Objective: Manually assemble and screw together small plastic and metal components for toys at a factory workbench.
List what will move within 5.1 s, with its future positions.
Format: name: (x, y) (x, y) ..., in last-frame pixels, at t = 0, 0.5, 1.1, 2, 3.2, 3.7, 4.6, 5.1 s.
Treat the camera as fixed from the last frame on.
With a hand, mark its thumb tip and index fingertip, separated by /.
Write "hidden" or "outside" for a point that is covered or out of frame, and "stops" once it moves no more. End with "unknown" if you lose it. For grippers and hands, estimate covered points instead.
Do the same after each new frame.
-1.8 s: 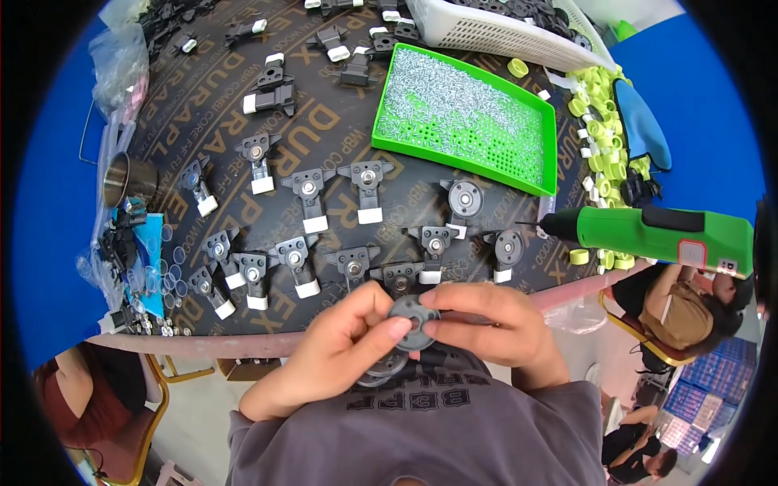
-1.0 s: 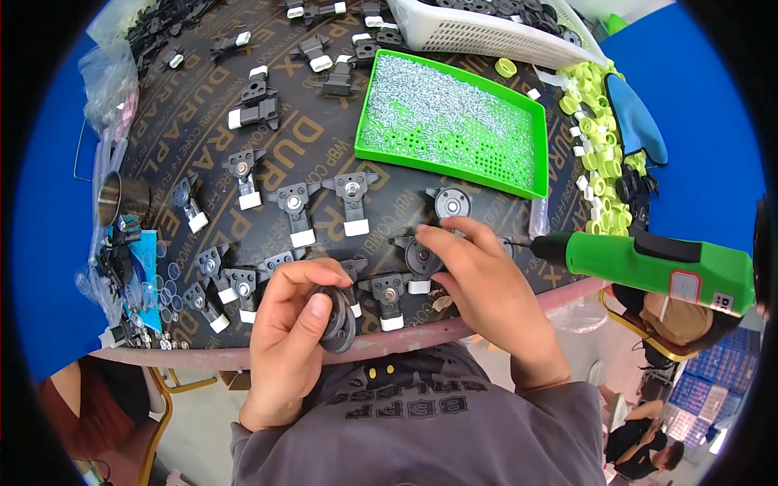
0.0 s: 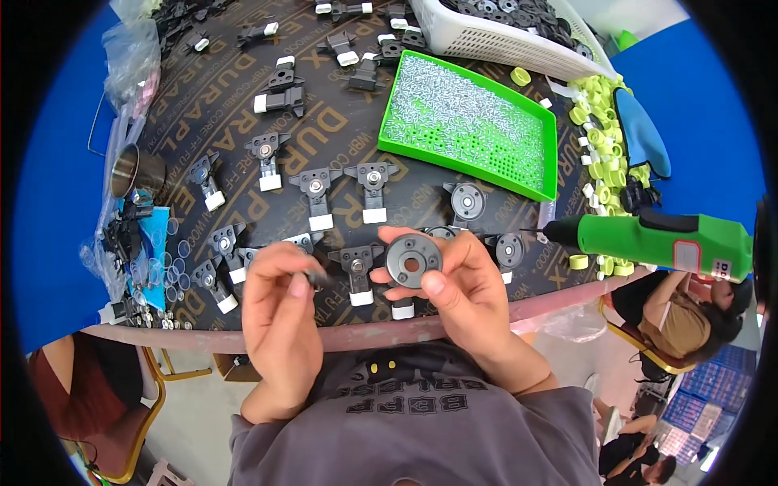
black plastic disc: (412, 261) (417, 340) (407, 282) hidden (403, 285) stops
black plastic disc: (316, 279) (363, 342) (293, 302) (354, 312) (378, 182) (391, 212) (375, 185) (374, 184)
left hand: (295, 290)/(303, 278) (395, 335)/(387, 324) (309, 322)/(311, 273) (342, 315)/(339, 276) (313, 274)/(310, 276) (316, 280)/(313, 283) (318, 287)/(313, 289) (334, 195)/(376, 154)
right hand: (426, 279)/(438, 275) (410, 363)/(404, 312) (411, 308)/(409, 261) (367, 343)/(372, 313) (382, 209)/(380, 161) (399, 244)/(389, 190) (383, 217)/(381, 163) (367, 313)/(360, 262)

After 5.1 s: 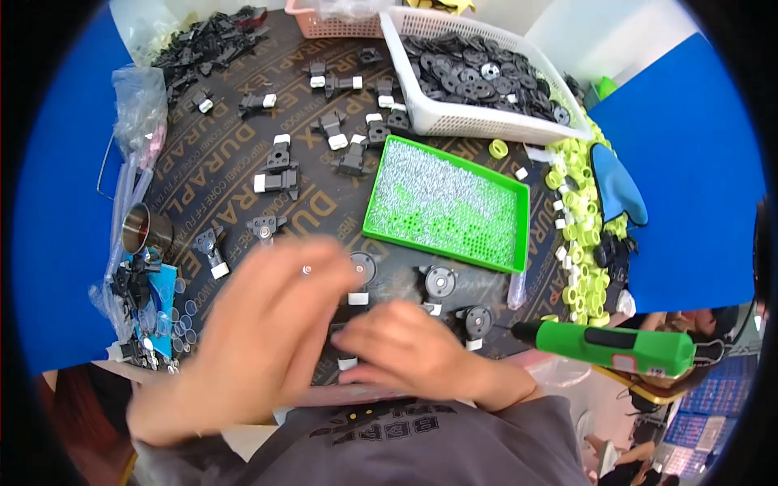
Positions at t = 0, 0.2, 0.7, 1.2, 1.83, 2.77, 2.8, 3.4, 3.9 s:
black plastic disc: hidden hidden hidden hidden (329, 362) (303, 392) (294, 387) (307, 269) (308, 267)
black plastic disc: hidden hidden hidden hidden (305, 357) (283, 376) (287, 373) (289, 381) (305, 380)
left hand: (321, 295)/(353, 268) (428, 74)/(443, 61) (448, 95)/(440, 72) (471, 123)/(458, 117) (321, 362)/(344, 319) (305, 383)/(330, 369) (309, 380)/(334, 364) (311, 386)/(336, 379) (332, 391)/(347, 391)
right hand: (351, 379)/(344, 340) (353, 408)/(342, 385) (386, 394)/(355, 376) (406, 328)/(421, 296) (341, 382)/(325, 344) (315, 413)/(283, 351) (317, 413)/(287, 347) (325, 293)/(307, 249) (325, 294)/(306, 248)

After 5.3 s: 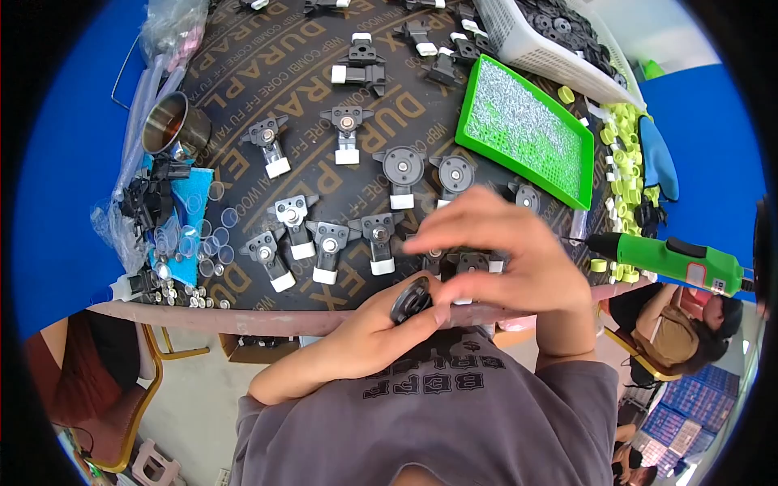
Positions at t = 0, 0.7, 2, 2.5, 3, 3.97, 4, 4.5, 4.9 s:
black plastic disc: (411, 300) (443, 295) hidden hidden (431, 245) stops
black plastic disc: hidden hidden (368, 301) (343, 297) (349, 269) (350, 269) (350, 270) (357, 272) (357, 268)
black plastic disc: hidden hidden (385, 275) (393, 273) (346, 326) (308, 334) (308, 334) (315, 333) hidden
left hand: (442, 315)/(445, 311) (436, 306)/(425, 302) (398, 309)/(380, 239) (374, 307)/(367, 270) (373, 327)/(366, 320) (325, 310)/(321, 294) (328, 313)/(324, 297) (340, 317)/(329, 306) (340, 315)/(332, 308)
right hand: (439, 284)/(425, 245) (462, 318)/(460, 298) (401, 289)/(408, 268) (409, 271)/(414, 252) (401, 301)/(389, 274) (390, 302)/(373, 287) (387, 303)/(370, 288) (381, 310)/(368, 300) (382, 299)/(369, 283)

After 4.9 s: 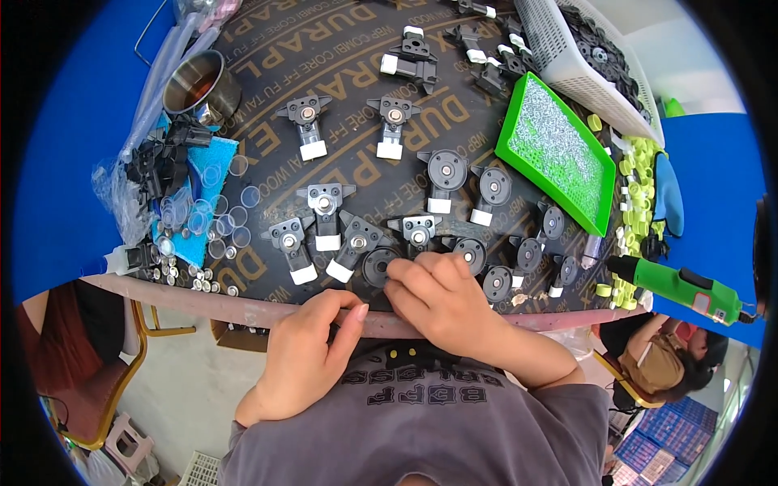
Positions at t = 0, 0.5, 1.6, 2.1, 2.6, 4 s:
black plastic disc: (382, 267) (422, 236) (416, 232) stops
black plastic disc: hidden hidden (366, 291) (361, 251) (357, 247) hidden
left hand: (360, 314)/(350, 306) (375, 317)/(363, 305) (349, 300)/(338, 265) (340, 290)/(327, 264) (349, 289)/(333, 266) (537, 4)/(533, 1)
right hand: (402, 302)/(393, 284) (435, 265)/(437, 254) (392, 299)/(384, 257) (388, 279)/(372, 227) (380, 271)/(371, 219) (482, 333)/(475, 319)

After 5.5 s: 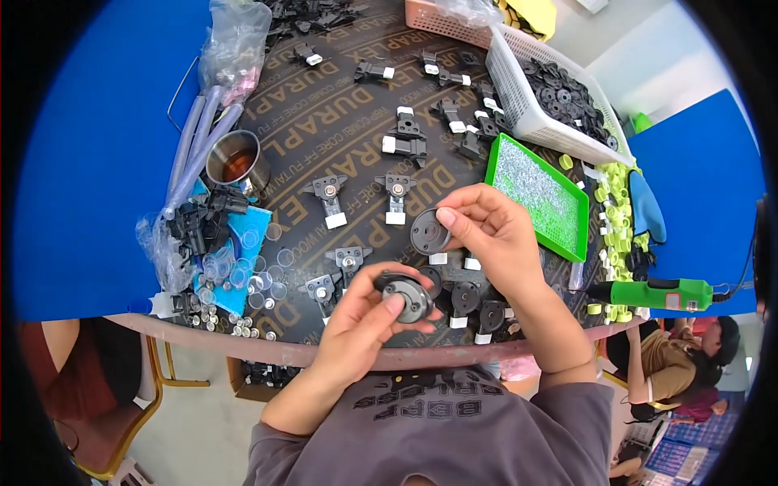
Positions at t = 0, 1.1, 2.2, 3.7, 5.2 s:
black plastic disc: (429, 232) (411, 209) (396, 187) stops
black plastic disc: (406, 300) (367, 278) (339, 263) (327, 191) (350, 214)
stack of black plastic discs: (399, 289) (362, 271) (326, 255) (336, 268) (341, 270)
left hand: (397, 297)/(410, 269) (365, 285)/(364, 248) (340, 270)/(329, 233) (345, 275)/(344, 246) (355, 284)/(354, 250)
right hand: (440, 216)/(439, 208) (420, 202)/(421, 195) (357, 272)/(355, 248) (337, 211)/(323, 172) (362, 234)/(338, 192)

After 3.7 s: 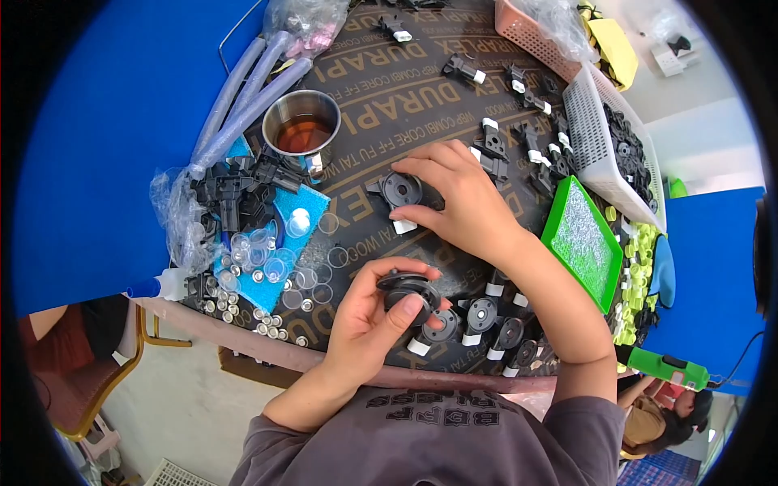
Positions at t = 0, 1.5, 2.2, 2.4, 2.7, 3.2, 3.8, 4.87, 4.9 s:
black plastic disc: (401, 191) (423, 225) (401, 192) stops
black plastic disc: (410, 303) (415, 305) (415, 305) (415, 305) (415, 301) (425, 306) (448, 277) (413, 278) (414, 276)
stack of black plastic discs: (405, 287) (410, 290) (411, 290) (411, 290) (408, 281) (424, 288) (410, 341) (354, 367) (353, 366)
left hand: (416, 298)/(417, 263) (425, 310)/(429, 271) (426, 311)/(431, 271) (427, 311)/(432, 272) (425, 305)/(427, 257) (438, 310)/(441, 259) (425, 343)/(423, 289) (382, 357)/(384, 335) (381, 356)/(384, 335)
right hand: (405, 216)/(402, 169) (428, 248)/(418, 198) (402, 217)/(400, 168) (402, 217)/(399, 169) (401, 216)/(399, 169) (390, 205)/(397, 160) (458, 292)/(462, 279) (425, 301)/(415, 258) (425, 300)/(415, 257)

